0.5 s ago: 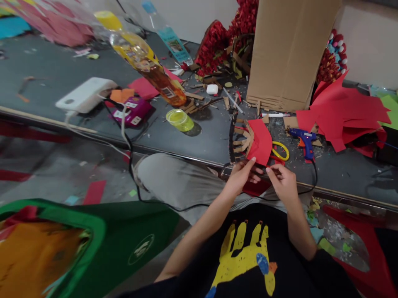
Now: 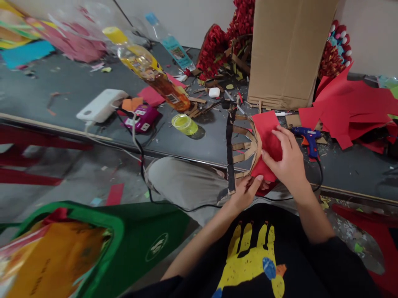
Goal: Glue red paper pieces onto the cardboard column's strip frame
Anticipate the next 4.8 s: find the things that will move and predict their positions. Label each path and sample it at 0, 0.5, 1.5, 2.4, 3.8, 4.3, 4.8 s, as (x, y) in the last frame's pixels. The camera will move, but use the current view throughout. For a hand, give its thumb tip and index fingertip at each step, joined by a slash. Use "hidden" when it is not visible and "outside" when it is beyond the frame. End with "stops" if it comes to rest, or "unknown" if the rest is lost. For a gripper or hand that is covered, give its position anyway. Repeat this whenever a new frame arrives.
cardboard strip frame with red paper: (259, 147) (258, 154) (256, 160) (270, 158) (271, 154) (274, 158) (268, 158)
left hand: (265, 176)/(266, 191) (264, 184)/(267, 192) (262, 193)/(262, 195) (260, 168)/(258, 163) (275, 178)/(278, 166) (251, 174)/(248, 151) (259, 177)/(257, 171)
right hand: (263, 150)/(270, 132) (265, 160)/(271, 142) (267, 166)/(274, 149) (285, 167)/(291, 151) (289, 173)/(293, 166) (292, 174)/(300, 164) (287, 174)/(298, 162)

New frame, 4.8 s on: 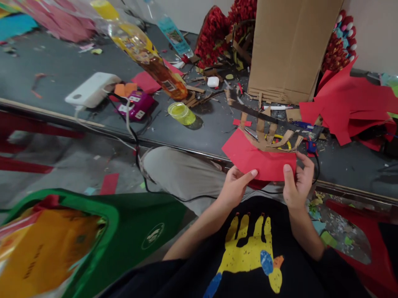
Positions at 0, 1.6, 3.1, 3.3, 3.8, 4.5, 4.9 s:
cardboard strip frame with red paper: (266, 152) (241, 168) (240, 110) (252, 113) (264, 113) (258, 109) (257, 110)
scissors with red and yellow handles: (277, 141) (277, 141) (307, 149) (310, 148) (311, 148) (322, 146) (324, 147)
left hand: (258, 169)/(255, 163) (199, 151)/(224, 154) (222, 75)/(227, 70) (241, 74)/(247, 77) (257, 84)/(267, 80) stops
right hand: (286, 167)/(297, 156) (270, 170)/(267, 177) (312, 166)/(305, 144) (320, 164)/(306, 146) (326, 166)/(308, 150) (338, 163)/(313, 148) (340, 163)/(314, 150)

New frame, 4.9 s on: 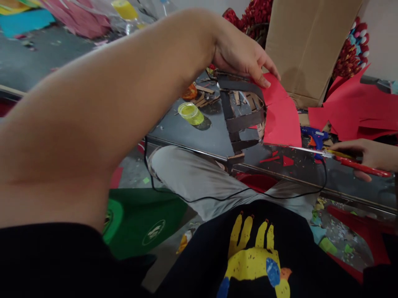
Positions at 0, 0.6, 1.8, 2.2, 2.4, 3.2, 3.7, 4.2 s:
cardboard strip frame with red paper: (267, 114) (268, 115) (268, 118) (272, 120) (272, 119) (276, 119) (274, 120) (265, 109)
scissors with red and yellow handles: (335, 156) (336, 157) (327, 159) (321, 157) (323, 157) (319, 158) (320, 159) (304, 160)
left hand: (271, 92)/(277, 87) (268, 89)/(279, 87) (272, 92)/(277, 89) (270, 96)/(280, 93) (268, 97)/(278, 95) (271, 95)/(280, 93) (267, 99)/(277, 98) (258, 90)/(259, 82)
right hand: (350, 173)/(323, 157) (351, 172)/(328, 162) (339, 175)/(321, 161) (335, 174)/(316, 156) (334, 173)/(317, 156) (330, 174)/(315, 160) (325, 171)/(320, 164) (309, 175)/(307, 166)

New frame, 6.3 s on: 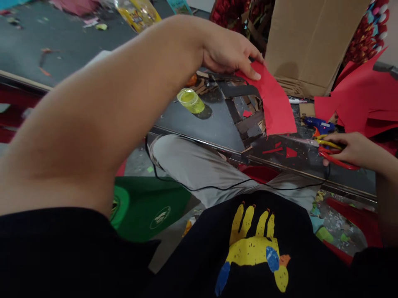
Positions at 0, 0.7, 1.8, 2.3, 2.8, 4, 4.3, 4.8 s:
cardboard strip frame with red paper: (264, 103) (256, 98) (258, 109) (247, 105) (255, 126) (262, 133) (261, 131) (263, 125)
scissors with red and yellow handles: hidden (303, 145) (311, 144) (298, 144) stops
left hand: (266, 88)/(270, 76) (245, 76)/(249, 68) (234, 97)/(219, 75) (219, 115)/(197, 110) (218, 128)/(227, 120) (265, 149)/(264, 150) (258, 146)/(256, 146) (255, 142)/(248, 139)

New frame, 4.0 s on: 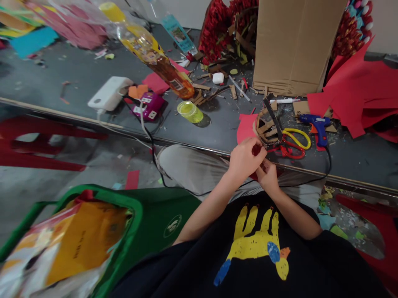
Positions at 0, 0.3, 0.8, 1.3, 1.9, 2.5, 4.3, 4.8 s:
cardboard strip frame with red paper: (258, 134) (257, 132) (257, 126) (248, 108) (245, 111) (247, 114) hidden (255, 174)
blue hot glue gun: (318, 125) (318, 125) (318, 125) (320, 118) (307, 132) (297, 134) (323, 127) (322, 128)
left hand: (262, 149)/(261, 150) (255, 146)/(254, 147) (251, 143)/(245, 141) (245, 124)/(239, 122) (245, 128)/(239, 132) (247, 130)/(238, 136) unknown
right hand: (252, 162)/(250, 161) (255, 159)/(252, 160) (283, 151)/(281, 157) (319, 126)/(322, 128) (291, 141)/(307, 137) (286, 142)/(299, 136) (325, 138)/(329, 138) (272, 177)/(270, 174)

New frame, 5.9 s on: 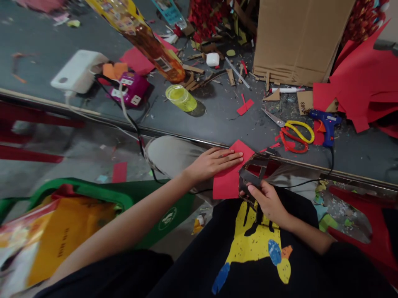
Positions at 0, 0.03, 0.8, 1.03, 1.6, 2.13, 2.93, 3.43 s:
cardboard strip frame with red paper: (240, 173) (240, 173) (221, 162) (191, 114) (230, 109) (231, 109) (233, 111) (231, 108)
scissors with red and yellow handles: (290, 132) (290, 132) (290, 132) (290, 132) (299, 124) (291, 140) (290, 139) (286, 142)
left hand: (229, 166)/(244, 160) (228, 165)/(244, 160) (210, 153)/(218, 145) (218, 139)/(214, 135) (240, 126)/(237, 121) (243, 124)/(235, 113) stops
right hand: (250, 186)/(246, 185) (249, 185)/(245, 185) (255, 186)/(249, 187) (289, 151)/(288, 150) (294, 136)/(303, 128) (292, 152)/(297, 137) (290, 151)/(298, 137) (285, 154)/(293, 141)

